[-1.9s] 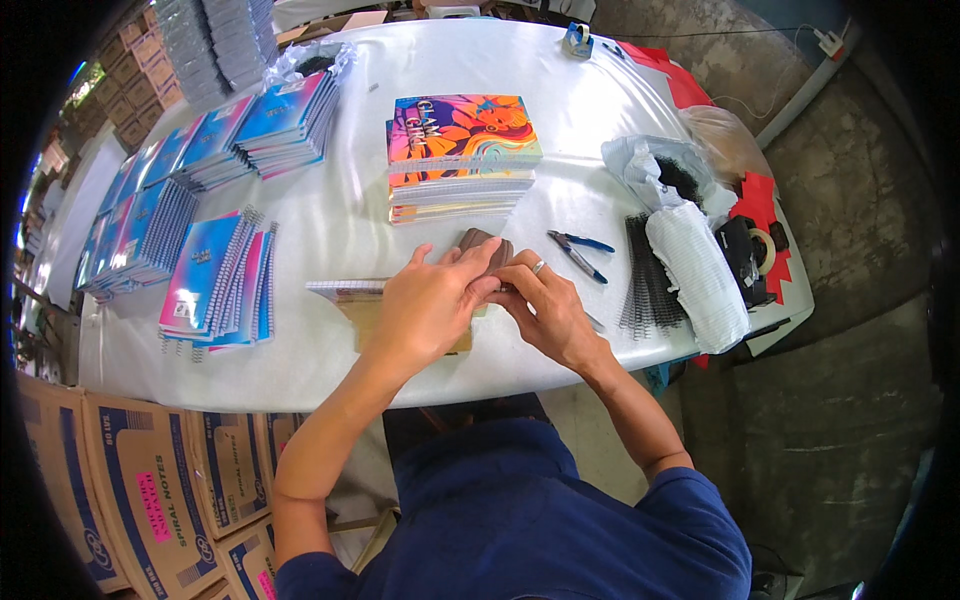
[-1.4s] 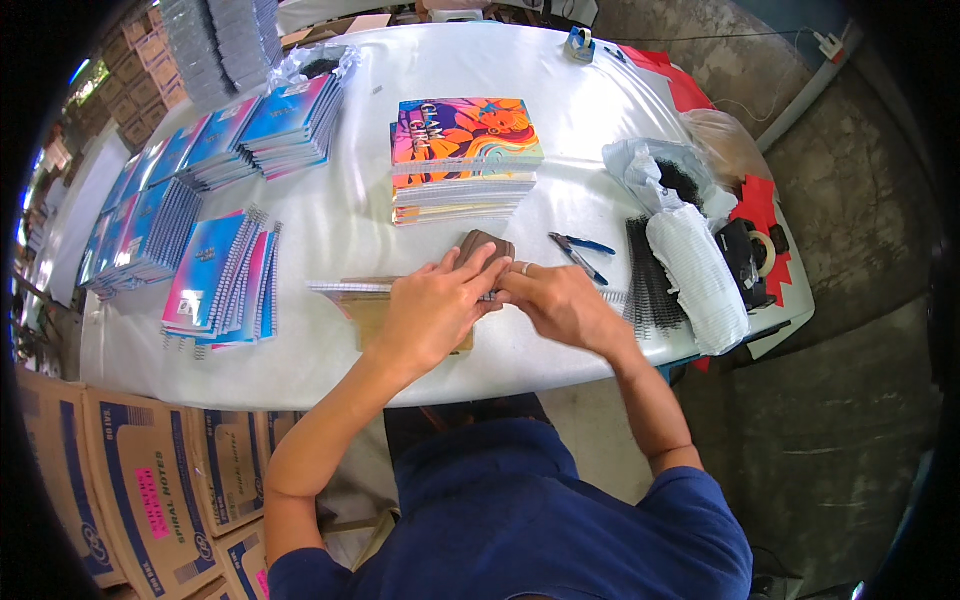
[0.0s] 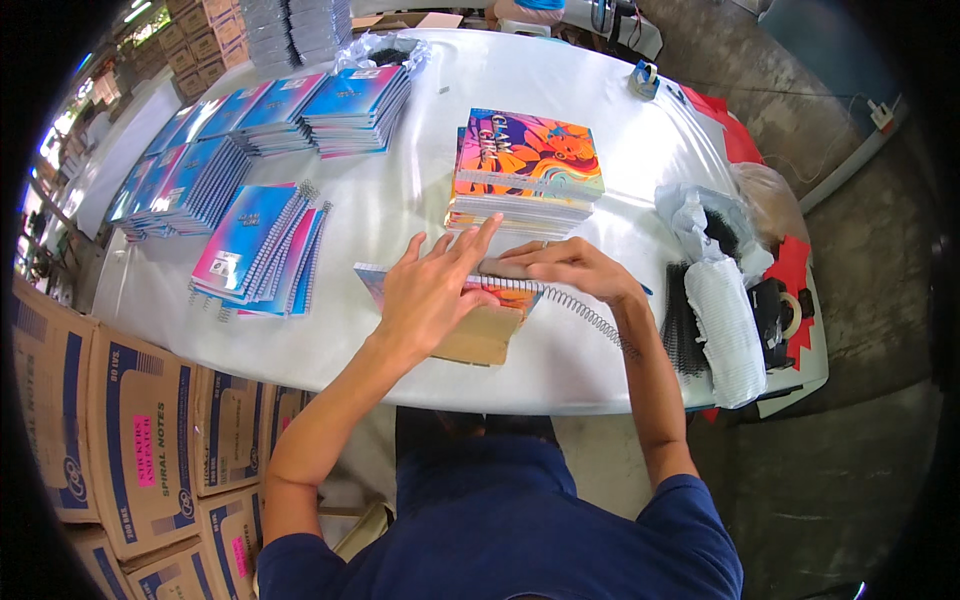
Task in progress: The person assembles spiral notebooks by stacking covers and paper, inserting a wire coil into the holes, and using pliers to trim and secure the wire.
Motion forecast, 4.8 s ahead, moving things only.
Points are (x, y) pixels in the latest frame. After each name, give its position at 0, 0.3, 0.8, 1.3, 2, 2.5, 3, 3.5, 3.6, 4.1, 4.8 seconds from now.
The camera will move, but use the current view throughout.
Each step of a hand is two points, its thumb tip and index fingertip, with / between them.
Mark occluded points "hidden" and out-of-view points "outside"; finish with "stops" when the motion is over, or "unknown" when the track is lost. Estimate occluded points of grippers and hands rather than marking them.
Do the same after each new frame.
Glam Girl notebook with orange front and blue-pink back: (453, 289) (452, 289) (445, 294) (438, 291) (461, 294) (462, 293) (460, 294) (467, 292) (469, 289) (448, 271) (445, 269)
black wire coil: (552, 294) (542, 285) (509, 291) (495, 290) (494, 287) (488, 275) (485, 276) (481, 277) (484, 272) (471, 244) (500, 277)
brown rubber pad: (513, 267) (522, 250) (490, 256) (463, 268) (458, 267) (451, 246) (437, 246) (442, 244) (434, 237) (479, 258) (525, 280)
blue-handled pliers: (645, 289) (645, 289) (645, 289) (645, 289) (645, 289) (645, 289) (645, 289) (645, 289) (645, 289) (645, 289) (535, 354)
left hand: (492, 303)/(498, 213) (480, 300)/(479, 207) (455, 297)/(448, 201) (419, 277)/(343, 196) (418, 279)/(379, 220) (403, 270)/(369, 220) (402, 272)/(361, 224) (397, 259)/(382, 215) (398, 262)/(379, 219) (392, 207)/(412, 196) (485, 326)/(487, 277)
right hand: (552, 265)/(521, 263) (551, 249)/(515, 256) (502, 270)/(480, 266) (492, 262)/(474, 260) (483, 267)/(473, 267) (482, 241)/(474, 255) (450, 257)/(452, 265) (461, 237)/(464, 252) (450, 232)/(454, 252) (528, 308)/(520, 269) (528, 368)/(522, 332)

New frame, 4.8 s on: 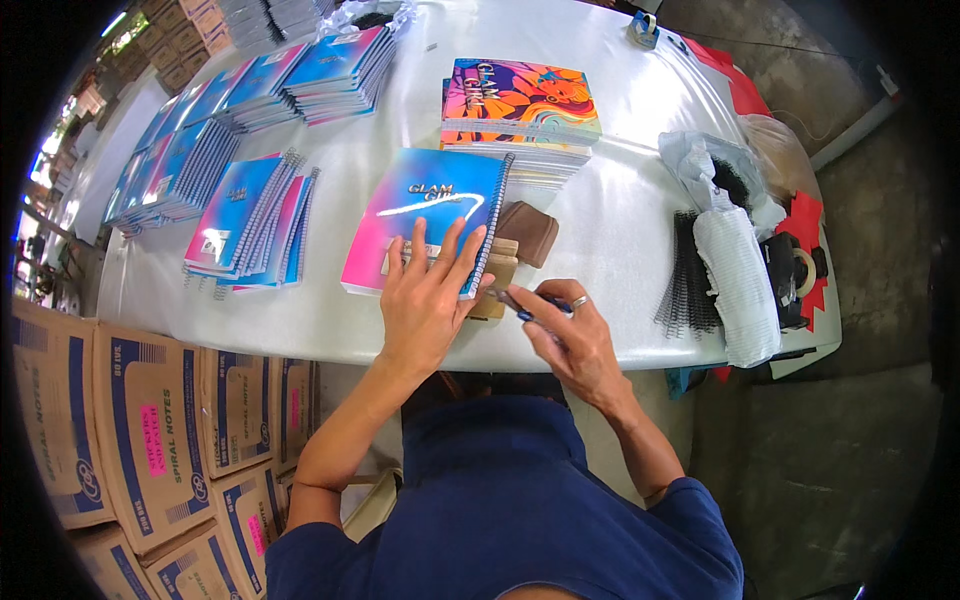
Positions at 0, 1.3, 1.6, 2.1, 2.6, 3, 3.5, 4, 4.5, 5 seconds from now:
Glam Girl notebook with orange front and blue-pink back: (427, 217) (247, 140) (219, 153) (244, 215) (235, 212) stops
Glam Girl notebook with orange front and blue-pink back: (522, 93) (522, 93) (522, 93) (523, 96) (538, 96) (495, 211) (501, 208) (464, 240) stops
black wire coil: (492, 225) (195, 119) (207, 140) (263, 215) stops
blue-handled pliers: (531, 306) (643, 238) stops
left hand: (481, 278)/(479, 226) (149, 229)/(163, 161) (161, 187)/(171, 156) (217, 233)/(207, 197) (396, 131)/(365, 86) (411, 192)/(438, 166) (407, 192)/(433, 165) (359, 243)/(325, 187) (430, 226)/(383, 147) (528, 255)/(543, 194)
right hand: (527, 322)/(518, 284) (417, 187)/(435, 117) (261, 174)/(239, 146) (551, 85)/(583, 77) (595, 112)/(606, 113) (553, 249)/(564, 229) (539, 259)/(547, 243) (663, 222)/(666, 215) (683, 210)/(683, 208) (654, 211)/(657, 211)

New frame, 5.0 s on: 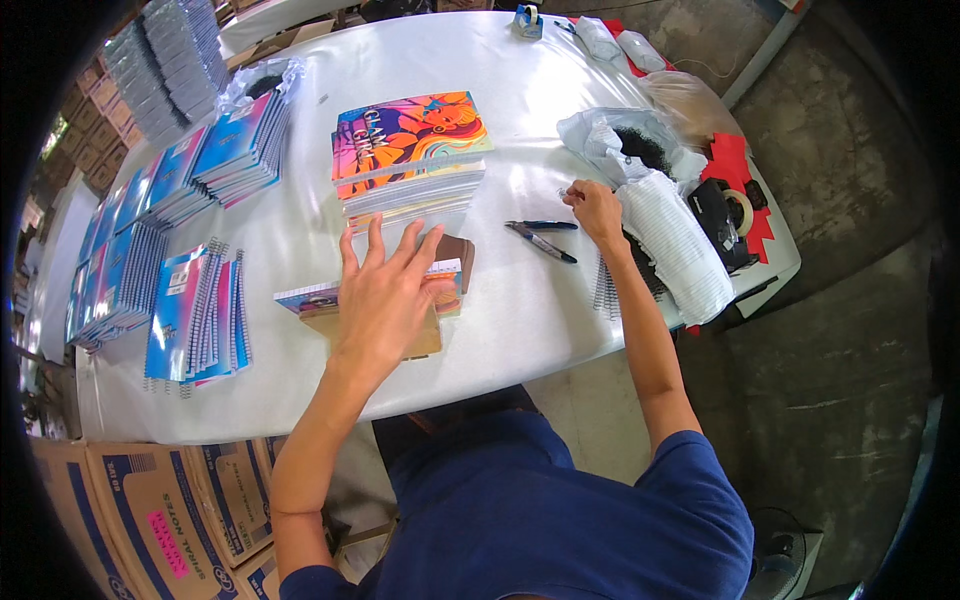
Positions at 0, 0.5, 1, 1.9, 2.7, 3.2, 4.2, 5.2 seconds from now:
black wire coil: (597, 249) (598, 245) (599, 249) (529, 279) (526, 281) (498, 273) (474, 276) (432, 264)
brown rubber pad: (453, 258) (453, 258) (453, 258) (453, 258) (453, 258) (460, 263) (423, 263) (381, 242)
left hand: (442, 286)/(438, 224) (443, 281)/(435, 225) (443, 283)/(436, 224) (447, 286)/(448, 232) (462, 309)/(464, 253) (440, 293)/(417, 206) (416, 296)/(388, 203) (356, 301)/(310, 218)
right hand: (568, 198)/(571, 198) (574, 187)/(575, 186) (575, 185)/(578, 182) (479, 274)/(469, 264) (482, 269)/(474, 271) (495, 250)/(460, 242) (464, 243)/(441, 246) (413, 219)/(395, 240)

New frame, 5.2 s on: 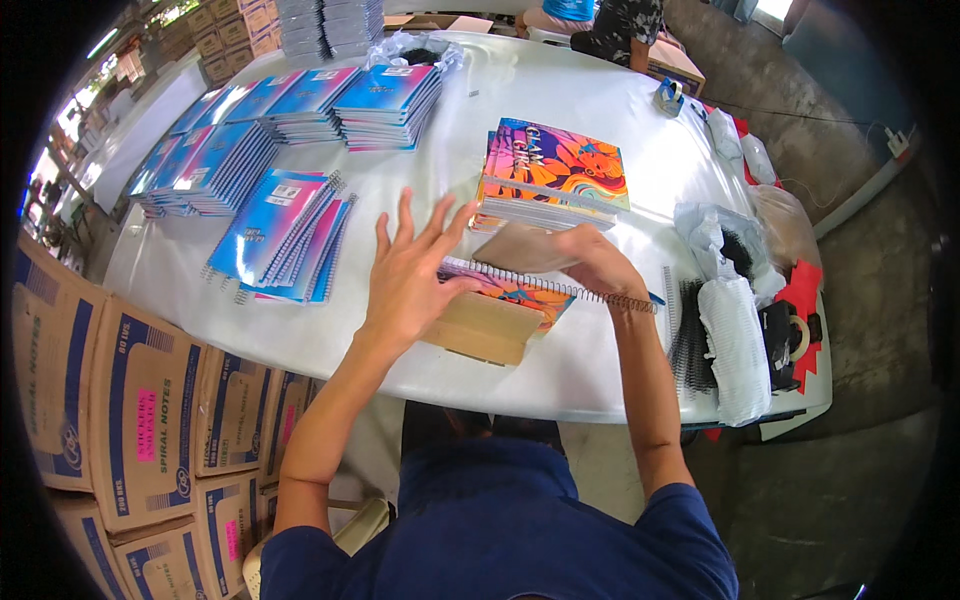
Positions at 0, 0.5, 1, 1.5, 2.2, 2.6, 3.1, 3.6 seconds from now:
black wire coil: (555, 286) (539, 292) (547, 294) (546, 288) (518, 278) (505, 277) (513, 270) (531, 302)
brown rubber pad: (525, 249) (528, 235) (554, 264) (524, 268) (476, 254) (450, 244) (536, 263) (566, 291)
blue-handled pliers: (654, 298) (654, 298) (654, 298) (654, 298) (654, 298) (654, 298) (654, 298) (633, 295)
left hand: (469, 289)/(470, 198) (467, 271)/(394, 192) (467, 271)/(393, 195) (469, 274)/(389, 202) (443, 265)/(398, 210) (437, 265)/(391, 212) (439, 242)/(452, 223) (480, 338)/(509, 289)
right hand: (558, 241)/(528, 251) (541, 283)/(527, 226) (574, 337)/(548, 280) (538, 263)/(526, 265) (510, 253)/(504, 258) (487, 240)/(474, 243) (536, 292)/(530, 267) (623, 308)/(636, 284)

